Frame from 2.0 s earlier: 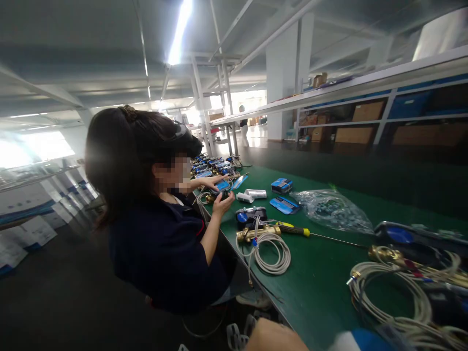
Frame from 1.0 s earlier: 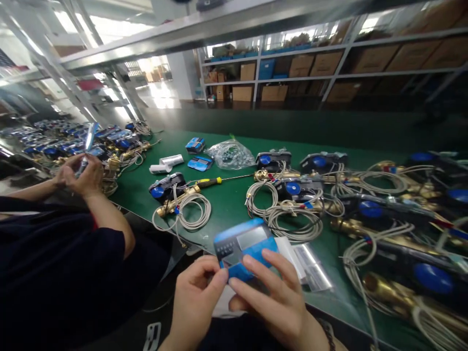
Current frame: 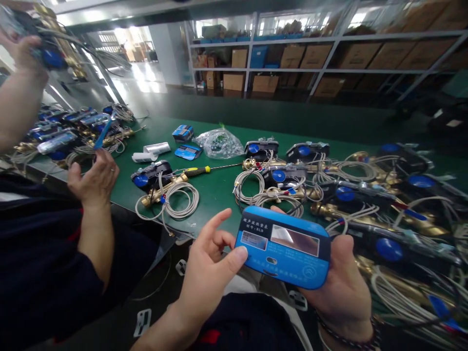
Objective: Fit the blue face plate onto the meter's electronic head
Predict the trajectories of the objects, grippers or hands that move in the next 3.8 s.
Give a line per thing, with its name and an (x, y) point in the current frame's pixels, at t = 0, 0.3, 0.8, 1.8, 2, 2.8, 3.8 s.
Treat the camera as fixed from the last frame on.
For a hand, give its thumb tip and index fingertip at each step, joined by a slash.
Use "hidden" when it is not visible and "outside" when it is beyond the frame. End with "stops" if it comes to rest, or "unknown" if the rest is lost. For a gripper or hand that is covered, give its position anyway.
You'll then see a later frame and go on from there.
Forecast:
blue face plate: (283, 248) (283, 250) (282, 251) (284, 250) (272, 243) hidden outside
meter with clear-lidded head, brass body and cables: (284, 175) (284, 175) (284, 175) (284, 175) (284, 175) (284, 175) (268, 187)
white roll of labels: (282, 243) (282, 243) (282, 243) (282, 243) (282, 243) (282, 243) (345, 215)
small white QR code sticker: (254, 241) (254, 242) (253, 242) (252, 242) (246, 234) hidden hidden
left hand: (243, 246)/(226, 212) (243, 249)/(226, 213) (243, 249)/(227, 215) (240, 245)/(238, 235) (235, 234)/(235, 239) (246, 239)/(244, 223) (253, 191)/(259, 178)
right hand: (345, 232)/(276, 217) (350, 233)/(276, 217) (353, 234)/(279, 218) (350, 238)/(278, 219) (314, 248)/(269, 219) unknown

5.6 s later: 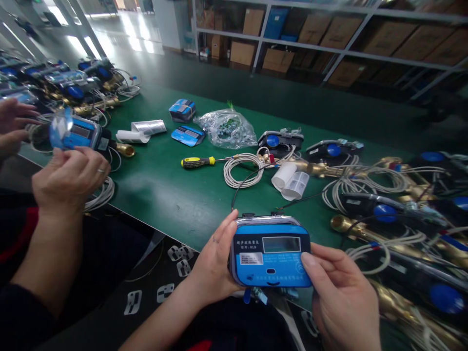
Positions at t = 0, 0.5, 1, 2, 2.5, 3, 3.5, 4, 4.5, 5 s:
left hand: (258, 285)/(235, 224) (248, 271)/(242, 229) (250, 269)/(240, 228) (239, 245)/(235, 220) (240, 285)/(229, 220) (236, 280)/(225, 221) (241, 284)/(230, 223) (252, 261)/(232, 221) (250, 259)/(238, 220) (241, 266)/(225, 215)
right hand: (301, 254)/(304, 251) (300, 256)/(295, 249) (302, 251)/(292, 246) (282, 254)/(288, 213) (287, 257)/(289, 223) (297, 253)/(297, 235) (295, 250)/(297, 237) (280, 251)/(292, 221) (278, 251)/(290, 223) (278, 238)/(286, 211)

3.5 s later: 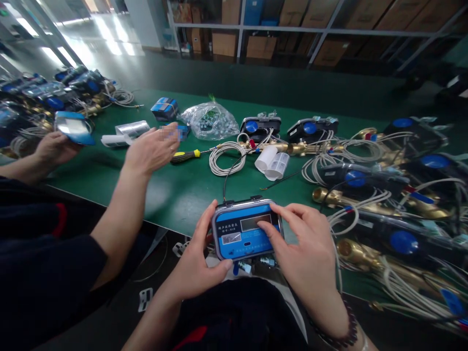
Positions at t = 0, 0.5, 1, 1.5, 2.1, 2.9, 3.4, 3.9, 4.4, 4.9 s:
left hand: (227, 258)/(213, 207) (235, 237)/(217, 205) (233, 235)/(221, 203) (223, 241)/(209, 201) (242, 258)/(209, 204) (243, 258)/(211, 203) (244, 259)/(211, 202) (245, 257)/(212, 202) (244, 262)/(213, 208) (245, 263)/(214, 211)
right hand: (268, 219)/(270, 209) (256, 223)/(266, 196) (256, 224)/(264, 198) (254, 212)/(261, 188) (262, 215)/(268, 201) (262, 214)/(268, 197) (262, 212)/(267, 199) (259, 208)/(271, 203) (262, 208)/(273, 210) (272, 201)/(279, 216)

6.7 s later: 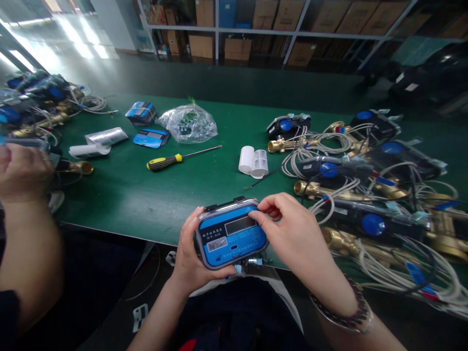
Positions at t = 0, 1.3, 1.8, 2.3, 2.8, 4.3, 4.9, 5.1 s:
blue face plate: (231, 236) (234, 243) (239, 248) (244, 258) outside (295, 196) (264, 199) (249, 212)
meter with clear-lidded head, brass body and cables: (231, 235) (234, 239) (237, 240) (243, 246) (242, 228) (247, 227) stops
small white QR code sticker: (216, 244) (220, 249) (224, 252) (225, 255) (230, 239) (235, 241) stops
left hand: (235, 271)/(197, 216) (237, 271)/(204, 223) (240, 273)/(208, 226) (233, 281)/(209, 220) (234, 258)/(206, 214) (229, 247)/(225, 226) (233, 250)/(227, 229) (232, 249)/(225, 228)
right hand: (254, 210)/(260, 215) (259, 224)/(262, 238) (262, 241)/(263, 225) (264, 272)/(274, 290) (351, 335)/(344, 335) (247, 254)/(247, 235) (246, 254)/(272, 240) (248, 254)/(268, 244)

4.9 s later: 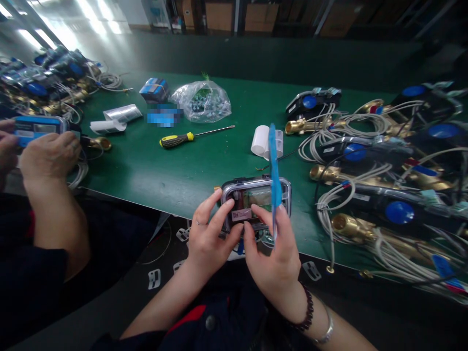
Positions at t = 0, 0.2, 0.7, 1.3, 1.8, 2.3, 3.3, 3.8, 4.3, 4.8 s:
blue face plate: (275, 175) (258, 188) (249, 193) (352, 152) (283, 124) (281, 117) (302, 134) (299, 132) stops
left hand: (238, 224)/(234, 202) (237, 224)/(232, 202) (237, 223)/(232, 203) (234, 212)/(234, 198) (231, 211)/(233, 195) (230, 211)/(232, 195) (229, 217)/(220, 179) (228, 208)/(218, 180) (228, 215)/(220, 180) (224, 212)/(230, 209)
right hand: (251, 229)/(279, 213) (253, 229)/(274, 215) (250, 226)/(274, 217) (245, 215)/(287, 180) (250, 206)/(267, 165) (254, 204)/(265, 165) (257, 197)/(272, 170) (257, 194)/(270, 169) stops

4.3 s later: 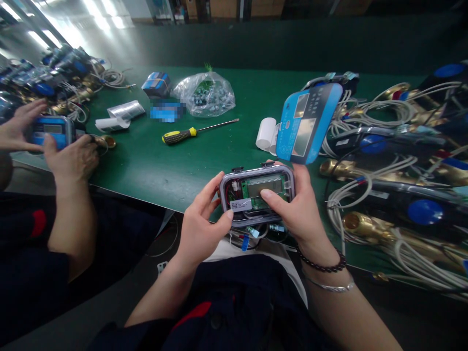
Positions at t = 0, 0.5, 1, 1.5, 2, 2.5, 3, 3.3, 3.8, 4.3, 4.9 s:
blue face plate: (307, 124) (306, 123) (306, 124) (303, 125) (301, 124) (303, 126) (305, 127) (299, 125) (315, 113) (339, 63) (335, 82)
small white QR code sticker: (241, 205) (242, 204) (247, 203) (247, 203) (245, 200) (245, 204) (245, 205) (274, 216) (342, 243) (381, 168) (329, 174)
left hand: (231, 212)/(222, 176) (226, 210)/(232, 207) (235, 201)/(229, 201) (236, 224)/(232, 216) (235, 200)/(227, 202) (237, 198)/(232, 203) (241, 209)/(234, 211) (240, 193)/(238, 195) (326, 268)/(337, 248) (240, 113)/(235, 134) (261, 135)/(259, 133)
right hand: (260, 191)/(275, 164) (260, 190)/(276, 164) (260, 190)/(274, 164) (261, 189)/(274, 163) (259, 188)/(273, 162) (260, 190)/(272, 165) (260, 191)/(272, 166) (260, 191)/(272, 164) (268, 187)/(285, 155) (346, 99)/(326, 122) (291, 128)/(302, 119)

